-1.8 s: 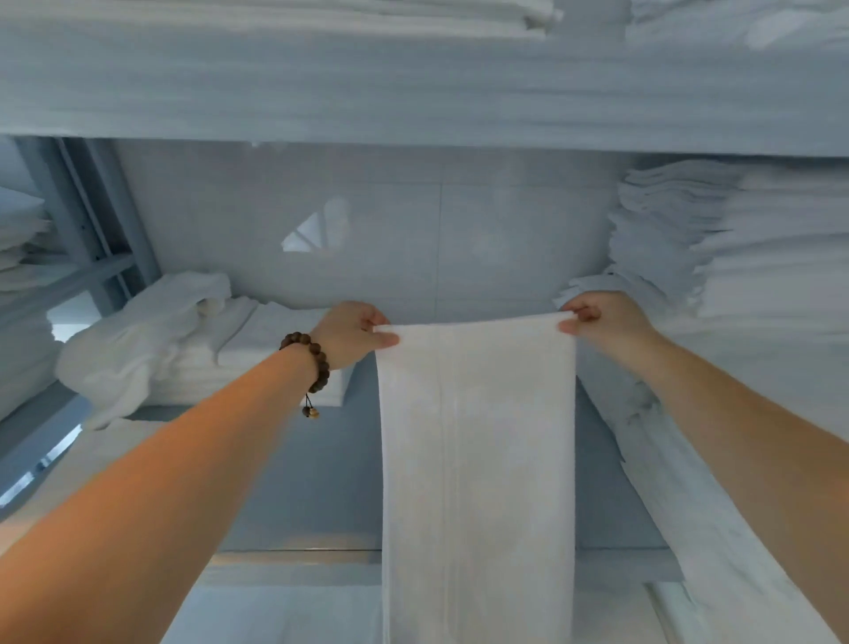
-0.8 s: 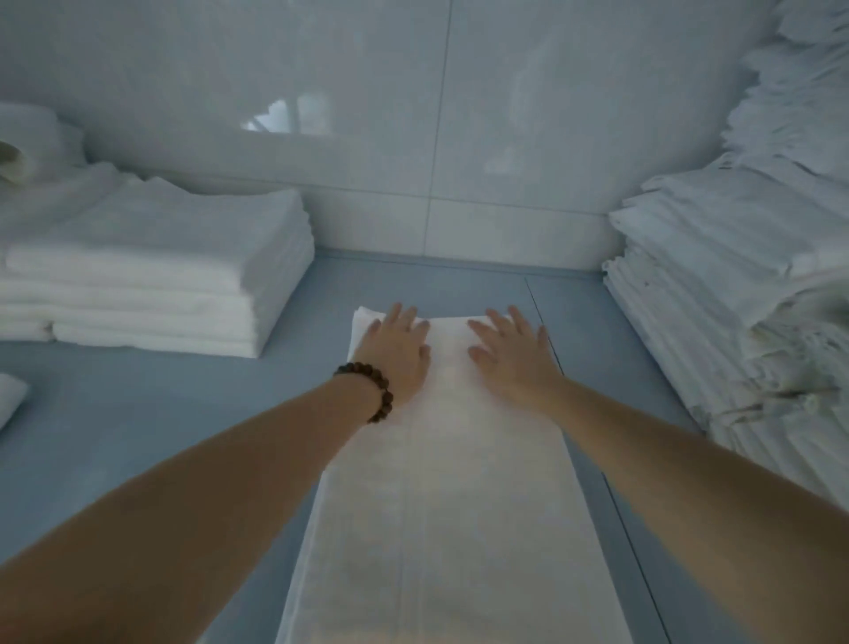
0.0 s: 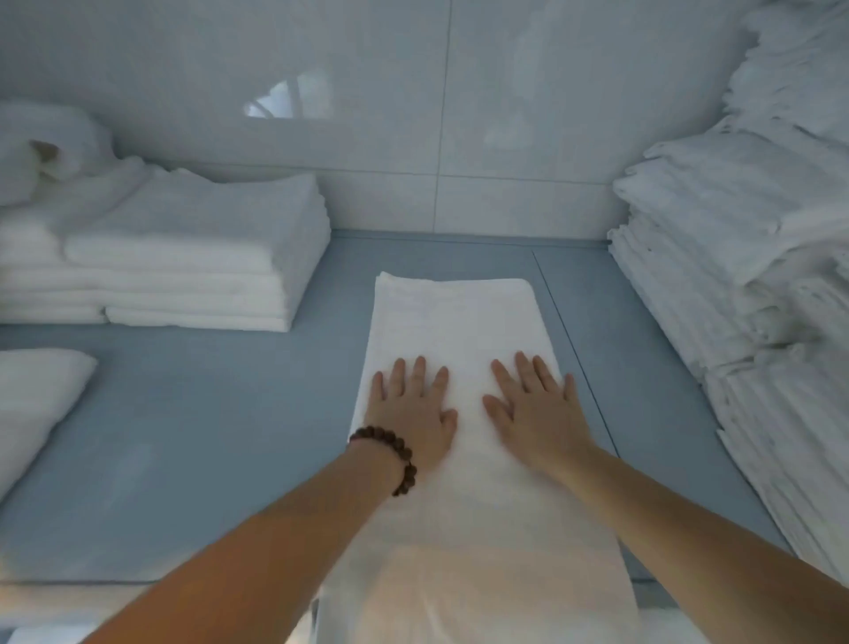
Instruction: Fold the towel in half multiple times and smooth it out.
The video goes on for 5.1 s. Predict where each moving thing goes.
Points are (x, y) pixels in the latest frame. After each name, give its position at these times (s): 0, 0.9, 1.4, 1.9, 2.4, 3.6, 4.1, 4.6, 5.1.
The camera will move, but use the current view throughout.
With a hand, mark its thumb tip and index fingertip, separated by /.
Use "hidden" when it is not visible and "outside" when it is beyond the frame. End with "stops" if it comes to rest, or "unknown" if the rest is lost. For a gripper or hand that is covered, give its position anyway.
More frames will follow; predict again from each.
white towel: (467, 432) (462, 390) (459, 406) (462, 404) (462, 408) (466, 407) (463, 411) (470, 404) (463, 415)
left hand: (449, 402)/(441, 359) (449, 401)/(434, 358) (421, 578)/(400, 475) (367, 552)/(380, 479) (341, 573)/(384, 511) (410, 446)/(395, 403) (444, 396)/(425, 360) (466, 406)/(443, 354) (457, 404)/(438, 359)
right hand: (490, 392)/(498, 356) (470, 394)/(481, 354) (545, 544)/(532, 458) (618, 573)/(573, 505) (616, 584)/(566, 506) (460, 506)/(434, 452) (469, 415)/(449, 373) (467, 307)/(466, 285) (462, 357)/(463, 327)

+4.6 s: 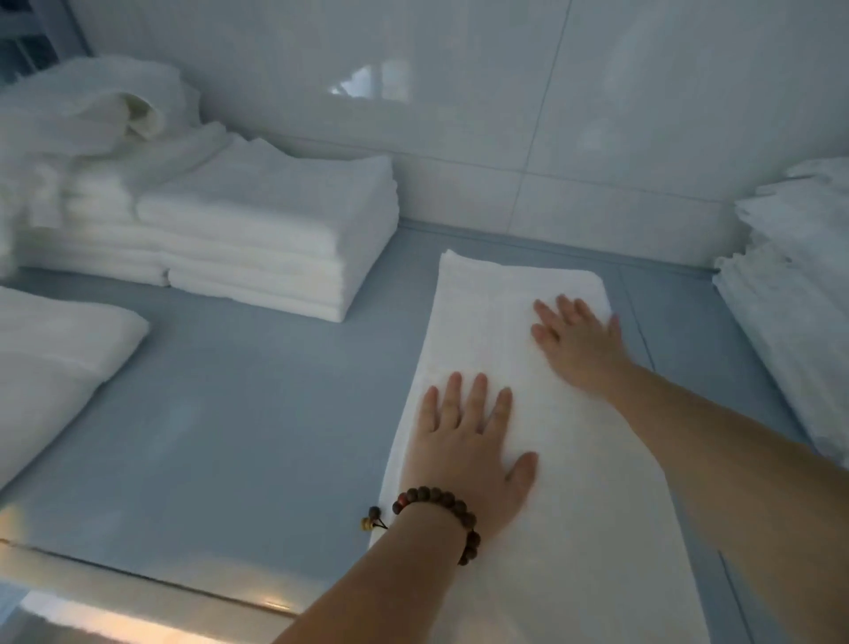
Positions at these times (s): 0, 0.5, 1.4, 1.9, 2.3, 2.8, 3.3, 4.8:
white towel: (531, 438) (520, 447) (521, 446) (524, 481) (542, 615) outside (513, 596) (497, 560)
left hand: (531, 446)/(510, 377) (519, 440)/(502, 382) outside/(466, 593) outside/(468, 639) outside unknown
right hand: (539, 324)/(541, 299) (529, 383)/(533, 348) outside/(592, 620) outside outside unknown

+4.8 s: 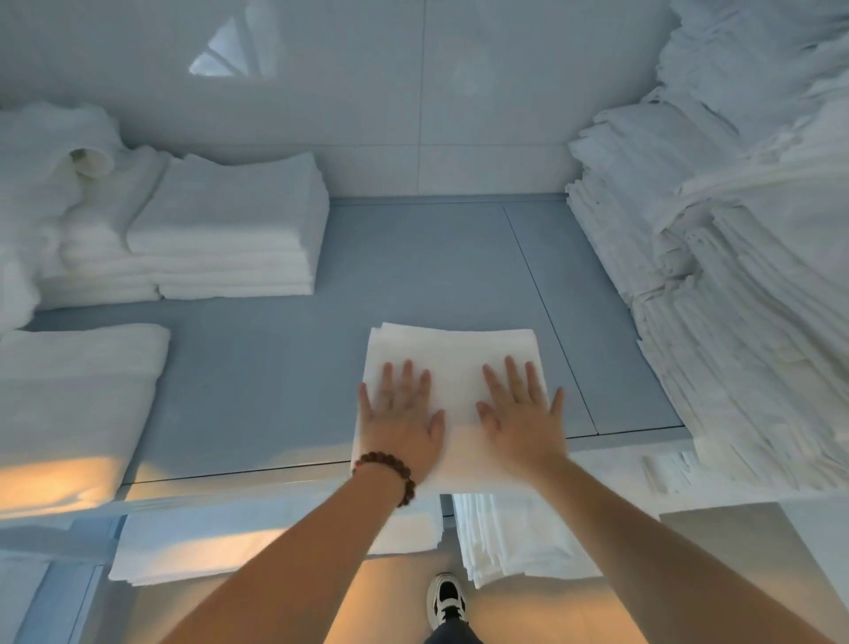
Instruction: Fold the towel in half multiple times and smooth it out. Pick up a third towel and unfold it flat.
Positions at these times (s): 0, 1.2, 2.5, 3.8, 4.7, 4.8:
white towel: (455, 405) (265, 382) (213, 389) stops
white towel with label: (46, 179) (46, 179) (46, 179) (50, 232) (362, 288) (379, 288)
left hand: (437, 402)/(422, 363) (255, 388)/(251, 352) outside (53, 232)/(66, 228) (311, 302)/(316, 297) (314, 292)/(325, 285)
right hand: (485, 398)/(490, 362) (264, 385)/(262, 348) (23, 257)/(17, 211) (134, 190)/(106, 180) (509, 190)/(474, 173) (532, 197)/(501, 174)

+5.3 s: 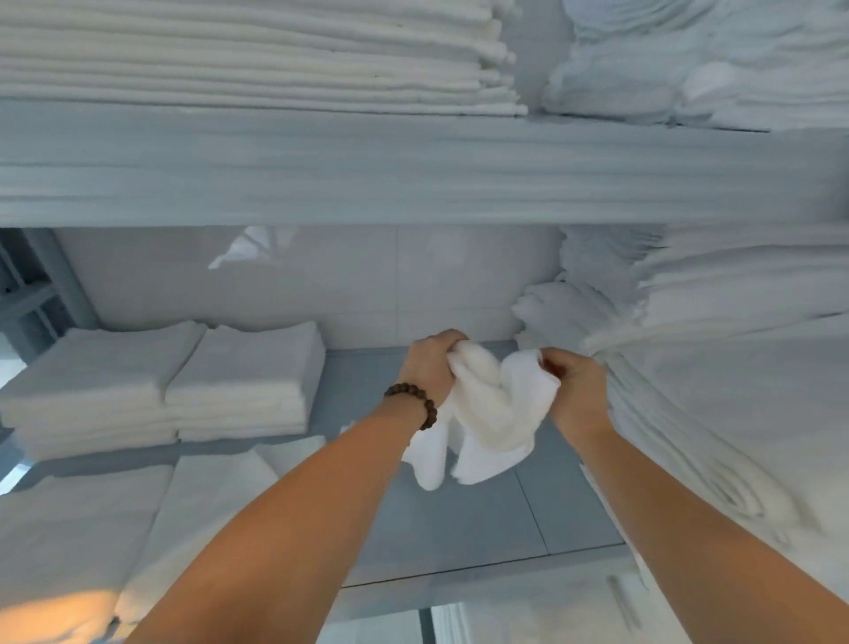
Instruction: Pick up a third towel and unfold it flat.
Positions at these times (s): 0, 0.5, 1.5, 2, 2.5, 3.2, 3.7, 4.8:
white towel with label: (480, 414) (495, 477) (463, 488) (453, 485) (445, 491) (449, 483) (465, 502) (473, 438)
left hand: (440, 357)/(468, 342) (510, 418)/(505, 396) (453, 436)/(450, 377) (441, 378)/(442, 380) (372, 397)/(370, 401) (292, 462)/(314, 461) (396, 380)/(403, 378) (411, 370)/(414, 370)
right hand: (533, 369)/(522, 368) (502, 409)/(501, 414) (443, 411)/(439, 408) (473, 434)/(469, 401) (514, 415)/(506, 404) (600, 365)/(592, 356) (492, 389)/(490, 382) (515, 356)/(518, 359)

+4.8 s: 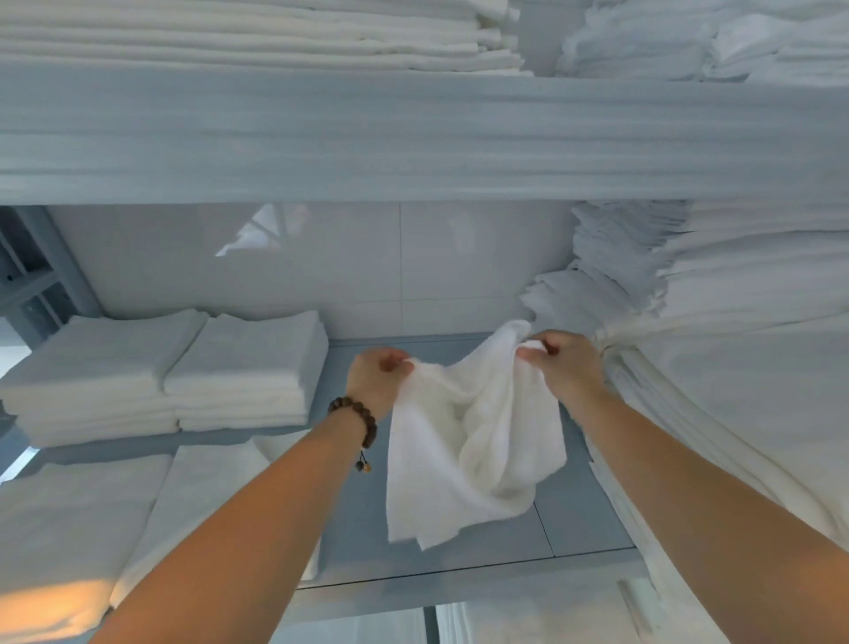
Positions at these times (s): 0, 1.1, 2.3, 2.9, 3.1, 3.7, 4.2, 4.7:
white towel with label: (471, 436) (474, 434) (464, 466) (445, 470) (441, 470) (428, 472) (392, 463) (383, 491)
left hand: (407, 363)/(410, 364) (405, 409)/(403, 411) (446, 405)/(450, 403) (407, 374)/(420, 380) (394, 370)/(406, 376) (370, 337)/(387, 342) (278, 353)/(311, 343) (210, 414)/(234, 413)
right hand: (518, 349)/(521, 353) (527, 357)/(531, 369) (465, 428)/(457, 423) (432, 443)/(437, 431) (424, 455)/(430, 450) (464, 464)/(457, 421) (482, 528)/(486, 521) (591, 453)/(591, 455)

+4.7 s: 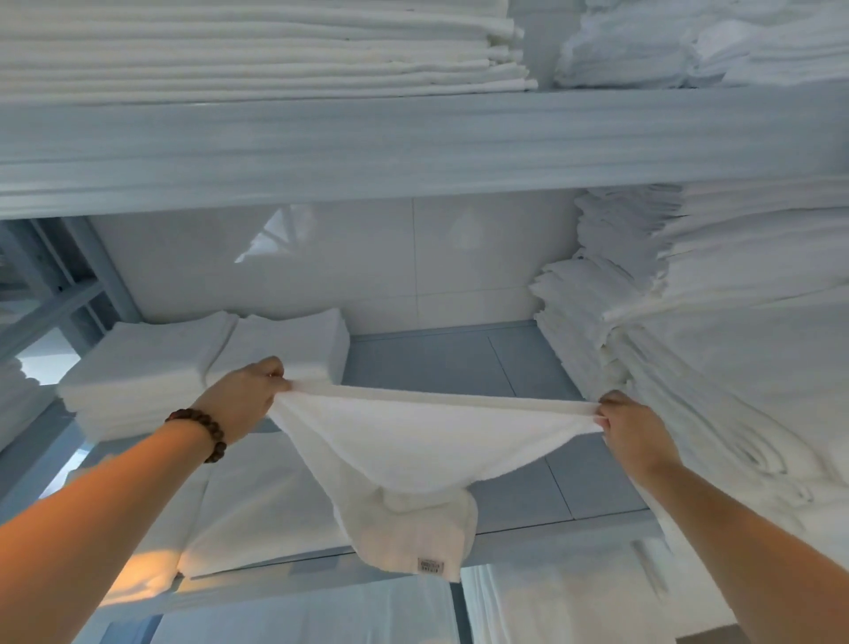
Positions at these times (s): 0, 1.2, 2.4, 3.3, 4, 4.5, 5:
white towel with label: (418, 458) outside outside outside outside outside outside
left hand: (264, 395)/(283, 394) (216, 542)/(252, 528) (442, 540)/(446, 520) (509, 573)/(527, 548) (359, 506)/(387, 496) (390, 524)/(407, 527) (416, 482)/(426, 490)
right hand: (604, 419)/(604, 422) outside (615, 525)/(623, 526) (586, 535)/(581, 545) (639, 478)/(639, 466) (654, 513)/(649, 492) (657, 455)/(653, 432)

